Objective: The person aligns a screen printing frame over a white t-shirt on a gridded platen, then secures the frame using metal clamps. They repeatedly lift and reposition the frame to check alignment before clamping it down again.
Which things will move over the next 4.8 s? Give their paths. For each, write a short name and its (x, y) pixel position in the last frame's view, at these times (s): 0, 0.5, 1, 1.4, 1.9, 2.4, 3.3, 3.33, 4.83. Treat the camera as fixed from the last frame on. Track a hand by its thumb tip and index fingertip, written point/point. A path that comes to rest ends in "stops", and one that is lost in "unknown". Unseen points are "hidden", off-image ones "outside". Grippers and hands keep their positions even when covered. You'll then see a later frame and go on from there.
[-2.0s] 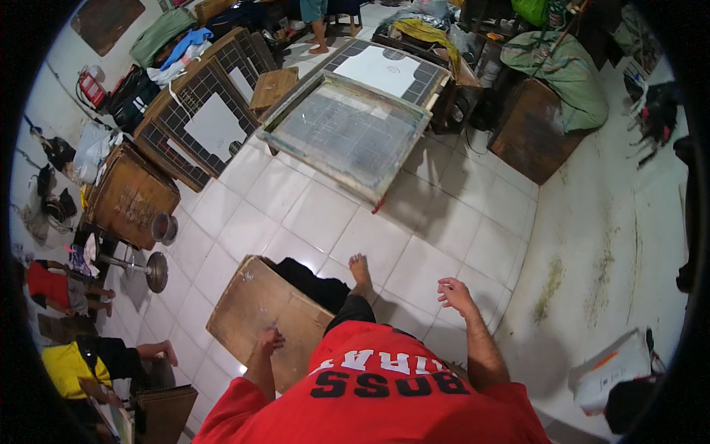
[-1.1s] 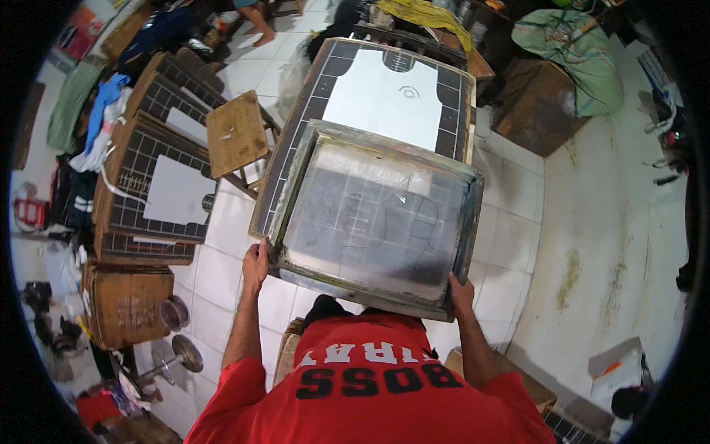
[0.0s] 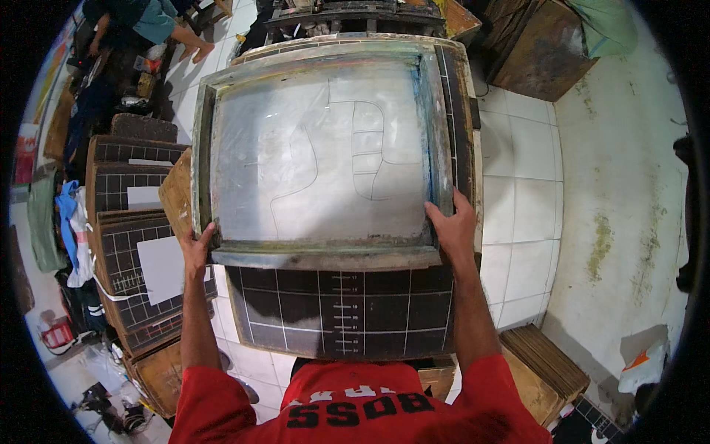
wooden screen printing frame: (322, 158) (326, 138) (339, 133) (343, 122) stops
left hand: (213, 225)/(208, 219) (208, 202)/(207, 201) (198, 241)/(199, 231) (196, 252)/(188, 244) (207, 256)/(190, 245) (197, 258)/(187, 250) (208, 259)/(188, 249) (205, 259)/(187, 249) (203, 263)/(188, 255)
right hand: (429, 203)/(444, 189) (429, 188)/(451, 174) (428, 96)/(445, 83) (430, 101)/(443, 88) (431, 103)/(445, 88) (431, 100)/(444, 86) stops

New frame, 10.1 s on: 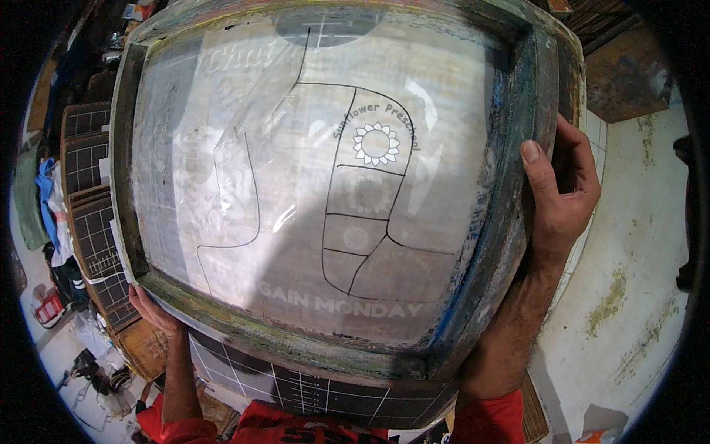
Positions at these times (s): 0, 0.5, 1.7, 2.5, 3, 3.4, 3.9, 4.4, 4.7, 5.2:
wooden screen printing frame: (304, 180) (304, 180) (306, 179) (309, 174) (299, 163) (291, 155) (289, 157) (290, 147) (290, 147) (320, 140)
left hand: (155, 296)/(136, 281) (156, 298)/(137, 283) (148, 294)/(135, 280) (143, 287)/(138, 275) (156, 275)/(182, 267) (170, 269)/(195, 261) (174, 271)/(199, 269) (173, 259)/(191, 248) (171, 259)/(188, 248) (166, 269)/(184, 265)
right hand: (528, 142)/(548, 115) (530, 141)/(548, 116) (530, 141)/(547, 116) (525, 137)/(542, 115) (515, 137)/(545, 110) (457, 329)/(522, 299) (453, 345)/(519, 300) (448, 347)/(516, 304) (463, 331)/(519, 299) outside

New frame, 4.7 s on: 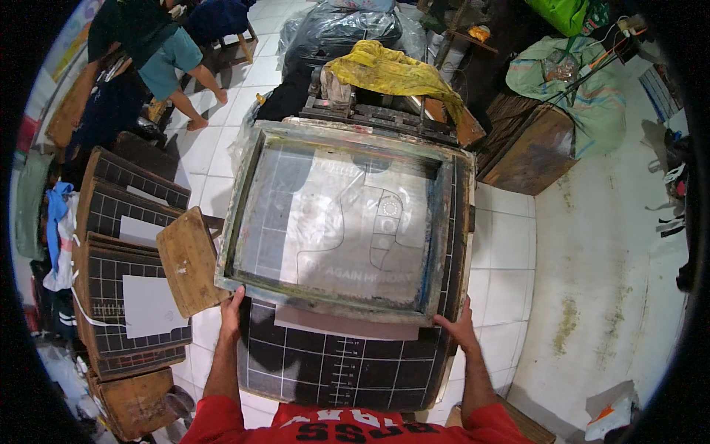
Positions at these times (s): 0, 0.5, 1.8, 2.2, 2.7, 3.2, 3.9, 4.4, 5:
left hand: (239, 289)/(245, 288) (237, 294)/(245, 297) (238, 289)/(244, 288) (237, 287)/(243, 287) (236, 283)/(245, 286) (232, 322)/(216, 316) (363, 439)/(351, 440) (442, 381)/(440, 378) (443, 371)/(443, 367)
right hand: (440, 310)/(469, 291) (399, 133)/(405, 123) (407, 136)/(408, 128) (421, 167)/(430, 145) (434, 311)/(472, 295) (432, 300)/(467, 285) (455, 275)/(447, 262) (459, 289)/(467, 267) (443, 289)/(449, 271)

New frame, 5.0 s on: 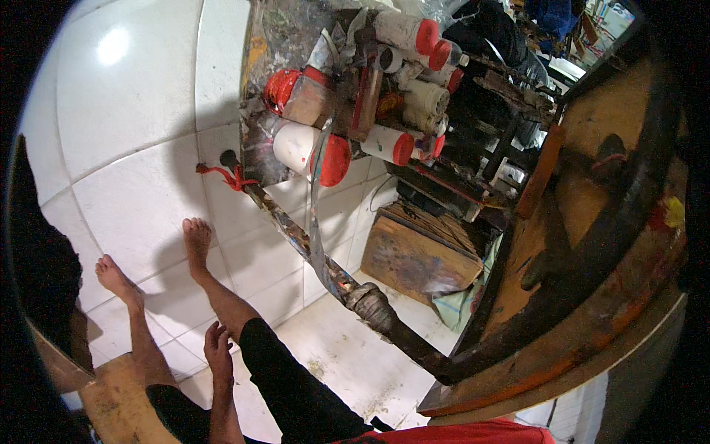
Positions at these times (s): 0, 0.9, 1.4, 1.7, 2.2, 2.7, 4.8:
wooden screen printing frame: (565, 151) (565, 151) (548, 139) (539, 132) (561, 150) stops
right hand: (541, 280)/(505, 266) (478, 266)/(473, 243) (479, 259)/(484, 245) (480, 257)/(484, 242) (440, 272)/(435, 251) (288, 363)/(284, 356) (309, 179)/(319, 165)

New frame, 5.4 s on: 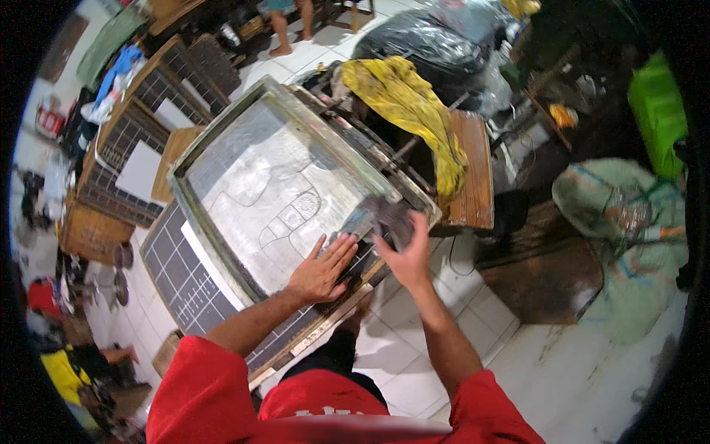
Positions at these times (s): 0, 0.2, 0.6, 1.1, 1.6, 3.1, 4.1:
metal screw clamp: (396, 226) (333, 183) (357, 150) (335, 135) (338, 142) (336, 150) (337, 151)
metal screw clamp: (382, 214) (318, 176) (312, 188) stops
left hand: (347, 282)/(354, 245) (347, 284)/(357, 249) (347, 276)/(348, 242) (364, 163)/(338, 164) (363, 162)/(326, 159) stops
right hand: (377, 243)/(404, 218) (327, 199)/(342, 169) (350, 163)/(360, 144) (344, 146)/(332, 122) (356, 140)/(338, 119) (350, 129)/(354, 128) (345, 130)/(358, 135)

